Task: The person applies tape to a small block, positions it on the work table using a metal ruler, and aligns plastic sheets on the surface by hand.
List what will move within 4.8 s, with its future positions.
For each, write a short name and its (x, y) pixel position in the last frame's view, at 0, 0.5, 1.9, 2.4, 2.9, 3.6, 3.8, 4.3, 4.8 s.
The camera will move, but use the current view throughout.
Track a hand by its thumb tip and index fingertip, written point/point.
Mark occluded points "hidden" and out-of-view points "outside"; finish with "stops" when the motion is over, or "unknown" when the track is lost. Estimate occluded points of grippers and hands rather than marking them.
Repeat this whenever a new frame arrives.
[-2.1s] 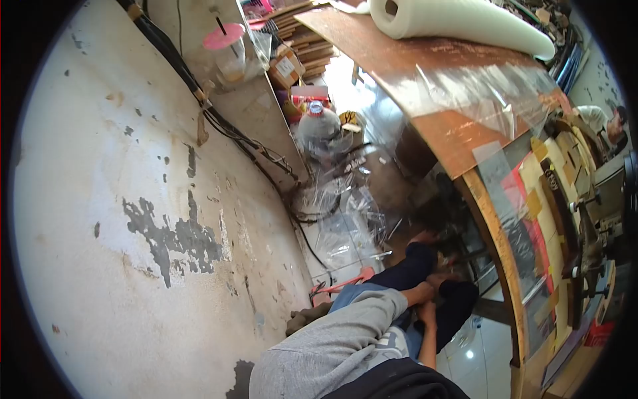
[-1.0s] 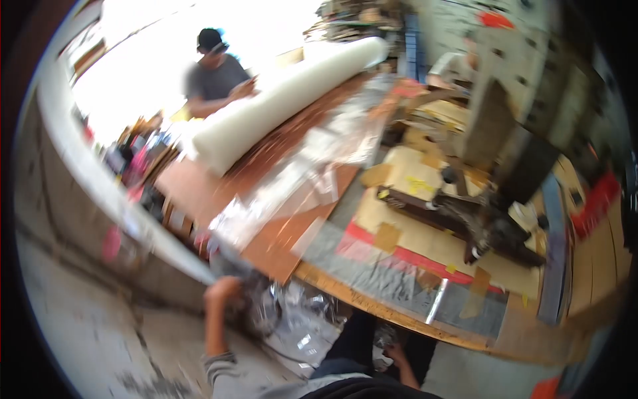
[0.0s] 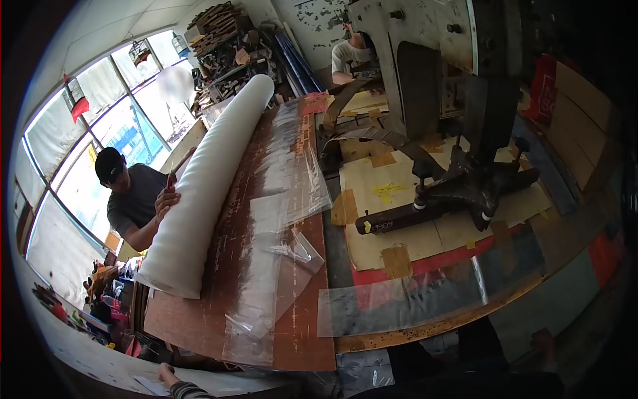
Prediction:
small white block: hidden hidden hidden hidden hidden (432, 276) (494, 245) (463, 278) (506, 263)
white tape roll: (493, 140) (493, 140) (493, 140) (493, 140) (493, 140) (493, 140) (493, 140) (493, 140) (512, 158)
left hand: (171, 371)/(168, 371) (157, 377)/(152, 378) (156, 376)/(159, 377) (153, 373)/(155, 373) (140, 347)/(129, 343) (434, 275)/(439, 283) (491, 248)/(499, 242) (461, 286)/(474, 296) (514, 272)/(517, 281)
right hand: (527, 344)/(530, 340) (537, 332)/(539, 331) (530, 355)/(532, 349) (535, 345)/(537, 341) (540, 328)/(541, 325) (580, 199)/(576, 197) (557, 184)/(553, 184) (499, 136)/(498, 135) (547, 117)/(540, 116)

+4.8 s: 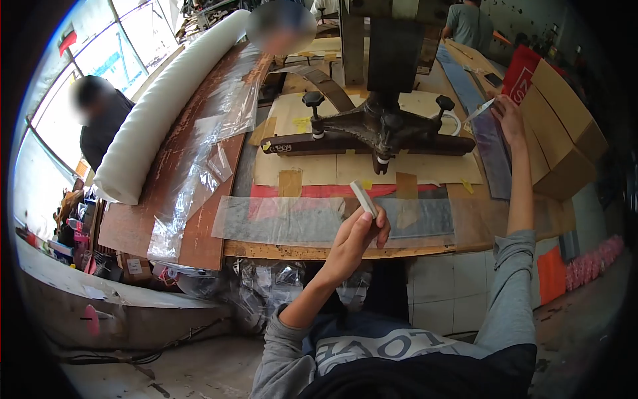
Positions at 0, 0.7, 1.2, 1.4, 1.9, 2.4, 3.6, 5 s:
small white block: (363, 199) (427, 224) (368, 258) (348, 270) (374, 262) (351, 230) (497, 184) (496, 186)
white tape roll: (448, 123) (458, 137) stops
left hand: (368, 209)/(378, 225) (420, 241)/(408, 243) (336, 251)/(361, 190) (274, 259)/(298, 192) (374, 276)/(384, 237) (366, 237)/(368, 232) (494, 194)/(492, 187) (499, 193)/(498, 188)
right hand: (500, 96)/(493, 93) (437, 228)/(430, 214) (366, 273)/(368, 251) (356, 283)/(355, 261) (384, 271)/(388, 251) (487, 161)/(488, 156) (501, 202)/(503, 202) (544, 252)/(544, 256)

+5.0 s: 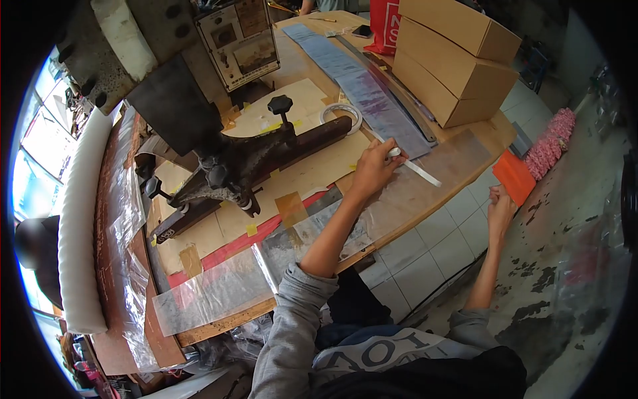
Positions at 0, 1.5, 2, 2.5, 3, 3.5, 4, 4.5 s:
small white block: (395, 153) (397, 154) (399, 154) (398, 153) (383, 140) (389, 149) (353, 136) (319, 134)
short strip of white tape: (423, 174) (425, 175) (424, 174) (412, 159) (451, 163) (435, 175) (385, 87) (376, 104)
left hand: (403, 158)/(399, 153) (404, 162)/(400, 156) (403, 161)/(400, 155) (403, 160)/(397, 151) (392, 148)/(387, 141) (393, 156)/(391, 150) (357, 142)/(357, 135) (325, 131)/(323, 130)
right hand: (491, 187)/(492, 190) (462, 198)/(466, 192) (466, 188)/(465, 187) (412, 163)/(414, 162) (452, 154)/(453, 155) (435, 161)/(432, 162) (366, 120)/(350, 116) (357, 109)/(355, 111)

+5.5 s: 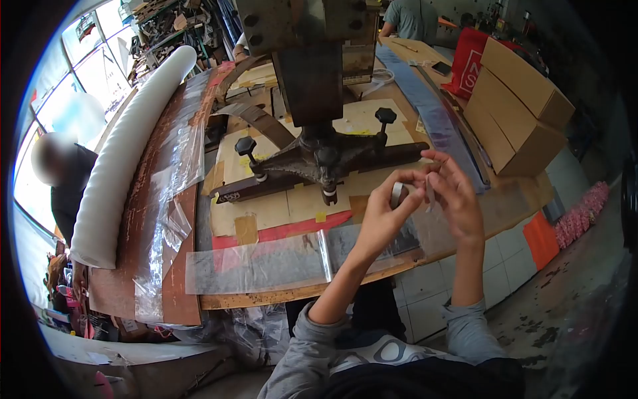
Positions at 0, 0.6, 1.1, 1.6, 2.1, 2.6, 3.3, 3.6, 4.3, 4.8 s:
small white block: (397, 194) (310, 266) (318, 255) (342, 266) (348, 275) (349, 277) (352, 271) (360, 251) (369, 240) (366, 228)
short strip of white tape: (430, 192) (346, 278) (374, 263) (358, 268) (352, 277) (354, 279) (358, 280) (370, 270) (382, 262) (374, 237)
left hand: (421, 194)/(420, 181) (336, 265)/(332, 252) (303, 253)/(327, 221) (345, 275)/(333, 232) (341, 280)/(343, 251) (342, 285)/(343, 256) (347, 277)/(346, 251) (357, 252)/(352, 228) (366, 242)/(358, 222) (361, 227)/(359, 204)
right hand: (430, 176)/(423, 156) (357, 265)/(347, 258) (377, 266)/(377, 243) (367, 278)/(373, 265) (358, 287)/(359, 273) (359, 287)/(358, 273) (362, 283)/(355, 264) (370, 269)/(373, 245) (376, 255)/(392, 238) (375, 243)/(384, 232)

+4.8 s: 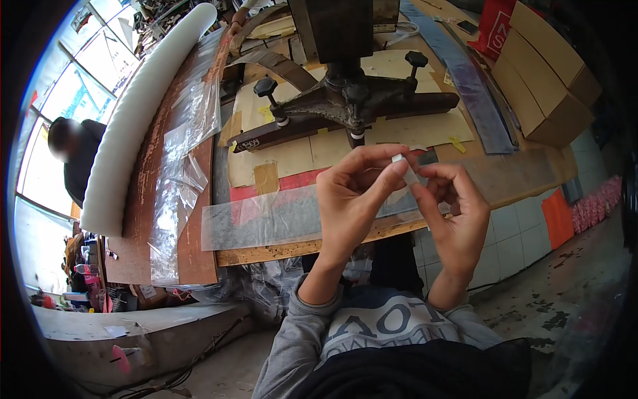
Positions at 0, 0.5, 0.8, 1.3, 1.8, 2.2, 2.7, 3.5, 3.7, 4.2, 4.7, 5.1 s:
small white block: (404, 168) (406, 162) (406, 164) (400, 164) (372, 181) (364, 208) (377, 200) (342, 228) (335, 233) (358, 211) (381, 214) (386, 215)
short strip of white tape: (412, 179) (412, 171) (410, 169) (403, 167) (384, 185) (374, 207) (392, 197) (405, 200) (408, 200) (415, 202) (394, 210) (398, 210)
left hand: (400, 164)/(396, 141) (412, 166)/(403, 134) (406, 171)/(406, 137) (399, 169)/(398, 140) (359, 184)/(352, 167) (380, 221)/(370, 197) (383, 222)/(379, 206) (356, 240)/(345, 238) (350, 233)/(342, 220) (365, 216)/(351, 188) (376, 221)/(374, 204) (380, 220)/(380, 204)
right hand: (412, 187)/(422, 174) (413, 183)/(419, 183) (411, 178)/(417, 179) (404, 183)/(406, 178) (396, 200)/(402, 189) (385, 215)/(393, 210) (386, 221)/(392, 215) (466, 189)/(467, 188) (458, 197)/(453, 189) (424, 208)/(444, 164) (404, 223)/(436, 163) (406, 219)/(433, 166)

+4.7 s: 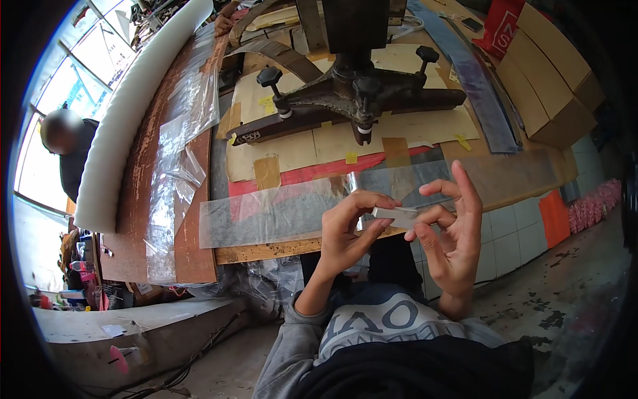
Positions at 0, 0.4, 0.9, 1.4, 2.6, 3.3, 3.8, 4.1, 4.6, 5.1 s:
small white block: (394, 214) (398, 215) (395, 216) (397, 217) (395, 216) (389, 227) (393, 231) stops
left hand: (387, 221)/(385, 203) (390, 220)/(391, 203) (388, 221)/(390, 206) (390, 223)/(388, 208) (384, 220)/(385, 209) (383, 235)/(371, 208) (392, 242)/(383, 221) (394, 245)/(378, 227) (389, 240)/(382, 232) (389, 240)/(381, 235)
right hand: (417, 225)/(452, 164) (418, 219)/(450, 166) (410, 221)/(441, 165) (406, 222)/(435, 167) (402, 223)/(405, 202) (399, 239)/(412, 220) (395, 243)/(425, 236) (391, 245)/(418, 232) (397, 239)/(426, 226) (394, 238)/(419, 225)

